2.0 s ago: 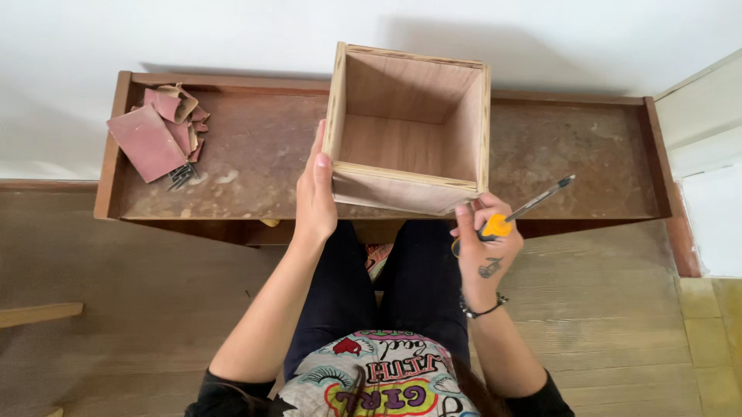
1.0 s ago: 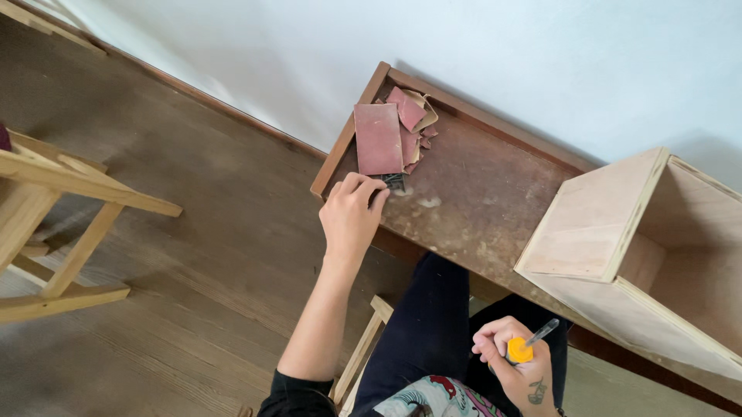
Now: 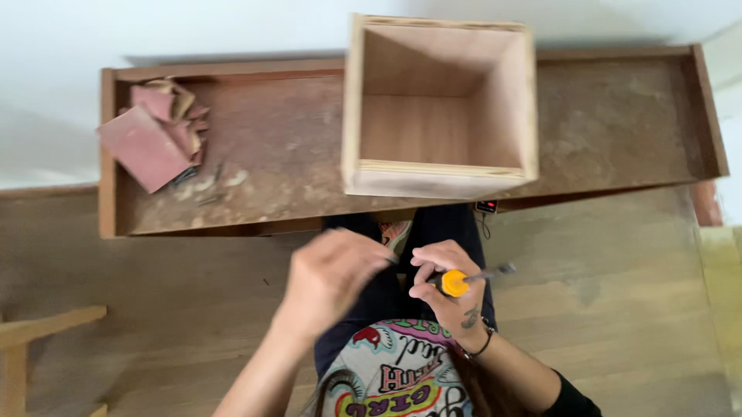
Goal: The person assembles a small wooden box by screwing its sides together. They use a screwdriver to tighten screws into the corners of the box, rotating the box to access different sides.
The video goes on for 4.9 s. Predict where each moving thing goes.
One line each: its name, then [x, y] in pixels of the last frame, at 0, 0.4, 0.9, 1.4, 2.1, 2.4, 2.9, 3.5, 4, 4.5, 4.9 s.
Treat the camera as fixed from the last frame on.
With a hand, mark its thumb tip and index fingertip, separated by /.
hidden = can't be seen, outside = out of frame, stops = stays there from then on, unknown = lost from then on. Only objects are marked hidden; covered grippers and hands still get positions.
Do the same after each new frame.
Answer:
open plywood box: [438, 107] [438, 107] [443, 103] [418, 117] [433, 123] [422, 119] [427, 125] [433, 116] [468, 117] [455, 119] [448, 118]
yellow and black screwdriver: [457, 283] [553, 280] [564, 254] [510, 250] [513, 264] [534, 251] [557, 248] [510, 263] [595, 224] [577, 264] [568, 268]
small black screw: [388, 259] [507, 266] [508, 232] [450, 232] [451, 238] [465, 232] [499, 231] [457, 244] [487, 238] [513, 233] [512, 226]
left hand: [386, 261]/[386, 257] [524, 266]/[512, 240] [517, 187]/[471, 193] [438, 175]/[409, 193] [485, 258]/[425, 197] [443, 242]/[430, 196] [455, 236]/[437, 192] [349, 95]/[329, 104] [453, 233]/[414, 175] [501, 216]/[452, 213] [489, 232]/[556, 154]
right hand: [410, 283]/[416, 255] [493, 270]/[505, 271] [516, 246]/[518, 243] [457, 241]/[459, 237] [458, 247]/[463, 249] [477, 239]/[478, 242] [505, 231]/[500, 225] [470, 233]/[463, 237] [549, 201]/[549, 201] [518, 245]/[528, 244] [508, 237]/[522, 242]

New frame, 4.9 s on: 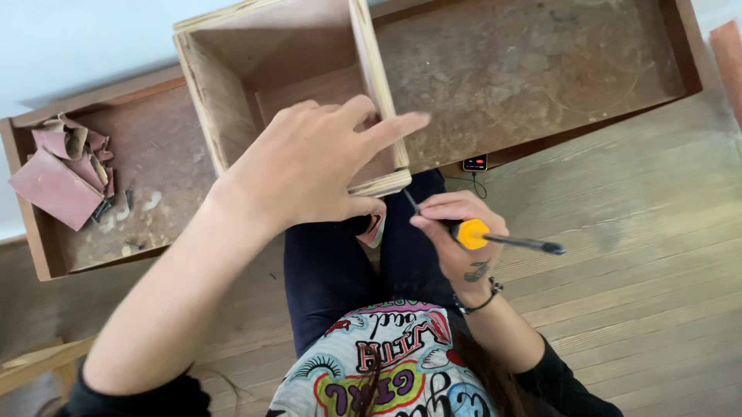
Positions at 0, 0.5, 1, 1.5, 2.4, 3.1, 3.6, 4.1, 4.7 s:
open plywood box: [296, 104] [288, 109] [288, 113] [292, 106] [296, 113] [291, 116] [286, 112] [280, 107] [294, 103]
yellow and black screwdriver: [475, 234] [467, 219] [462, 198] [480, 258] [474, 268] [466, 270] [474, 267] [469, 245] [493, 245]
small black screw: [410, 200] [409, 192] [415, 188] [421, 184] [424, 181] [418, 176] [410, 162] [405, 152] [414, 179]
left hand: [379, 215]/[422, 115] [395, 185]/[402, 142] [419, 163]/[425, 160] [397, 148]/[406, 171] [426, 148]/[413, 171] [422, 153]/[417, 172] [423, 175]/[421, 177] [387, 184]/[426, 78] [379, 132]/[413, 103]
right hand: [410, 213]/[423, 216] [411, 200]/[419, 205] [420, 186]/[418, 195] [481, 274]/[470, 244] [476, 285]/[475, 254] [472, 291]/[462, 255] [494, 301]/[475, 267] [480, 293]/[497, 264] [505, 275]/[524, 255]

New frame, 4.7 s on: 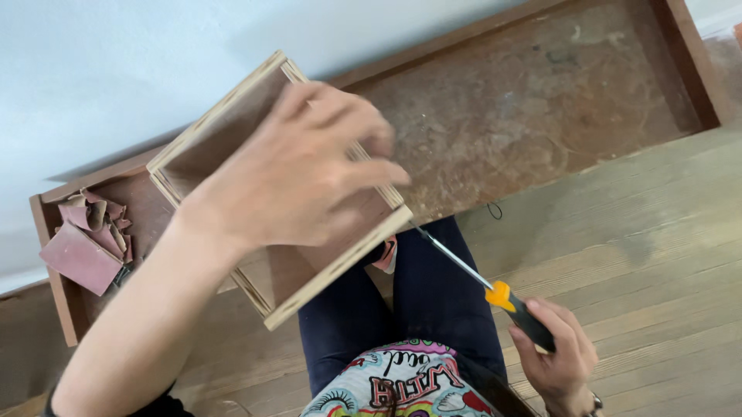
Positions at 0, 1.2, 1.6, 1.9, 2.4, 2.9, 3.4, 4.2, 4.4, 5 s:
open plywood box: [281, 188] [269, 180] [269, 186] [270, 183] [273, 190] [277, 199] [279, 237] [284, 243] [286, 245] [290, 248]
yellow and black screwdriver: [499, 294] hidden [562, 364] [568, 350] [539, 335] [553, 340] [564, 222] [573, 223] [562, 225] [577, 213]
small black screw: [415, 226] hidden hidden [497, 290] [473, 267] [488, 274] [458, 216] [454, 222] [449, 221] [450, 205]
left hand: [367, 206]/[399, 178] [363, 163]/[359, 194] [373, 168]/[363, 195] [359, 158]/[360, 186] [353, 161]/[360, 190] [363, 168]/[361, 195] [321, 181]/[331, 197] [329, 181]/[340, 189] stops

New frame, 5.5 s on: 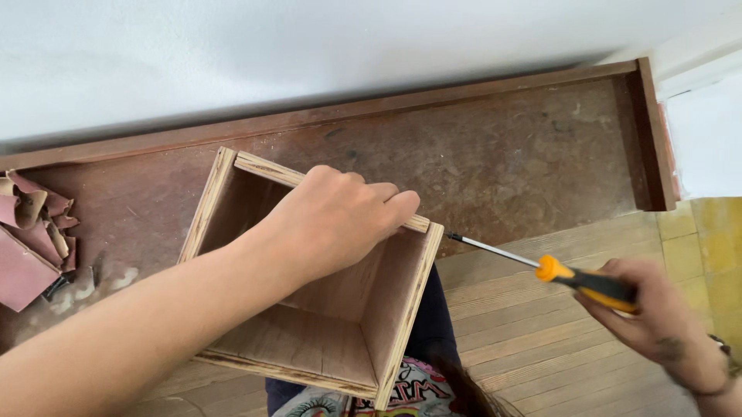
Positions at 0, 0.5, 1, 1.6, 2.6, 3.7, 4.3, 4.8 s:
open plywood box: [304, 278] [308, 276] [310, 265] [318, 229] [330, 207] [330, 210] [327, 217] [333, 204]
yellow and black screwdriver: [548, 269] [546, 264] [554, 282] [546, 300] [527, 243] [521, 234] [523, 258] [523, 266]
small black screw: [449, 235] [454, 235] [447, 260] [434, 283] hidden hidden hidden hidden
left hand: [361, 205]/[372, 218] [363, 206]/[377, 215] [376, 214]/[371, 229] [374, 206]/[378, 225] [408, 192]/[393, 219] [447, 266]/[409, 217] [419, 235]/[415, 221] [424, 220]/[424, 216]
right hand: [580, 306]/[600, 285] [609, 286]/[593, 247] [587, 289]/[605, 280] [564, 318]/[597, 286] [480, 281]/[505, 266] [444, 252]/[476, 245] [445, 253]/[473, 250] [445, 251]/[478, 259]

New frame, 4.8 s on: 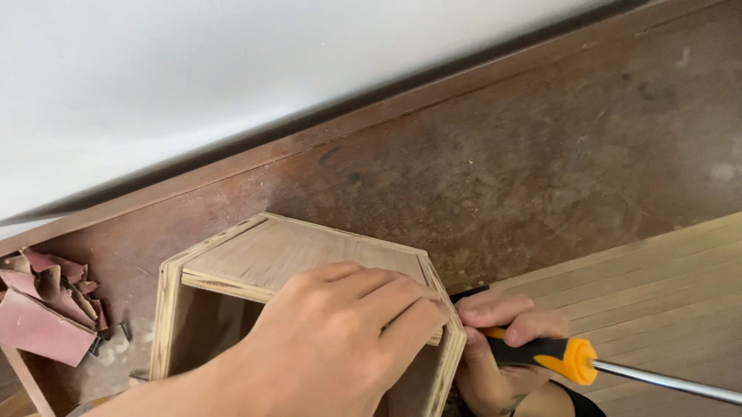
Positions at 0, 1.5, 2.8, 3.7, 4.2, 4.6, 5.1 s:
open plywood box: [304, 327] [310, 340] [306, 345] [315, 396] [264, 400] [251, 403] [240, 372]
yellow and black screwdriver: [580, 360] [536, 344] [565, 349] [545, 328] [484, 360] [492, 408] [424, 415]
small black screw: hidden hidden [481, 336] [469, 325] hidden hidden hidden
left hand: [426, 334]/[429, 323] outside/[429, 324] [397, 335]/[412, 344] [417, 331]/[428, 326] [388, 382]/[393, 387] outside/[380, 366] outside
right hand: [469, 327]/[514, 339] [464, 324]/[466, 316] [486, 344]/[490, 334] [476, 330]/[477, 319] [420, 403]/[434, 382] outside outside

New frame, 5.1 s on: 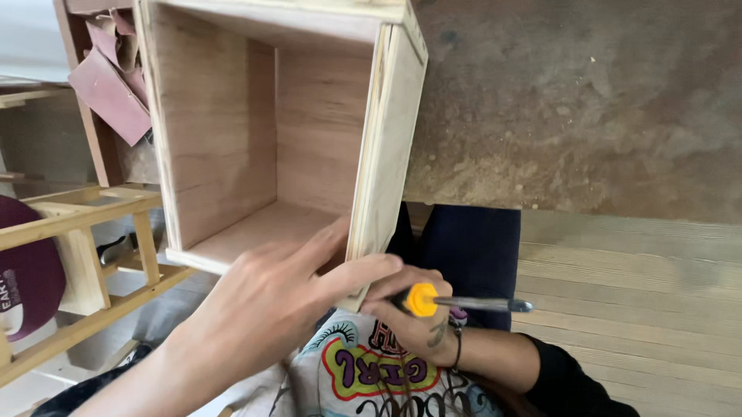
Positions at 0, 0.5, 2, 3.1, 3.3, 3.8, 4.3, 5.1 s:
open plywood box: [278, 145] [273, 172] [300, 144] [292, 161] [287, 153] [281, 138] [286, 154] [290, 161]
yellow and black screwdriver: [423, 300] [462, 282] [529, 334] [546, 344] [550, 368] [584, 375] [621, 363] [605, 356]
left hand: [315, 282]/[387, 265] [377, 323]/[325, 277] [438, 251]/[460, 181] [454, 207]/[422, 218] [442, 188]/[410, 217] [433, 168]/[407, 214] [431, 173]/[412, 221] [449, 174]/[426, 200]
right hand: [361, 303]/[371, 306] [422, 287]/[424, 293] [526, 346]/[549, 332] [562, 371]/[562, 346] [559, 387]/[569, 373] [623, 387]/[600, 354] [610, 385]/[652, 368] [603, 375]/[637, 396]

